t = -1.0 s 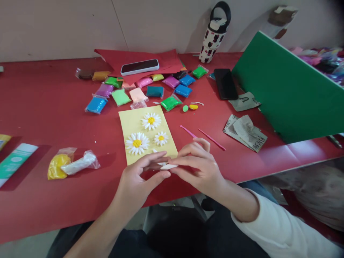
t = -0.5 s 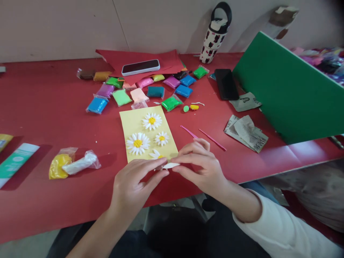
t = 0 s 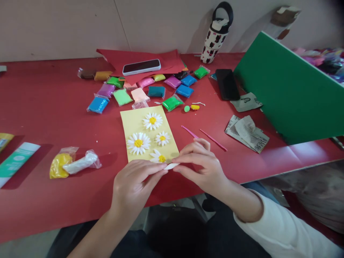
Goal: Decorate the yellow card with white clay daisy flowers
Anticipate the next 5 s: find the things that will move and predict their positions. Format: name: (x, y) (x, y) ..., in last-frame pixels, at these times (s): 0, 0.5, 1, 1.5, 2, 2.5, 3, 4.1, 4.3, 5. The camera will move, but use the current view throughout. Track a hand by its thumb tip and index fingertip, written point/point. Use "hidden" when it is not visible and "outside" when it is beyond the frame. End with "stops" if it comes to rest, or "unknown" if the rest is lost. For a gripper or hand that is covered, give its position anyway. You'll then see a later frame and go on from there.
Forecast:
right hand: (174, 165)/(172, 163) (174, 166)/(172, 164) (177, 163)/(174, 167) (172, 169)/(171, 163) (171, 172)/(169, 164) (174, 168)/(172, 170) stops

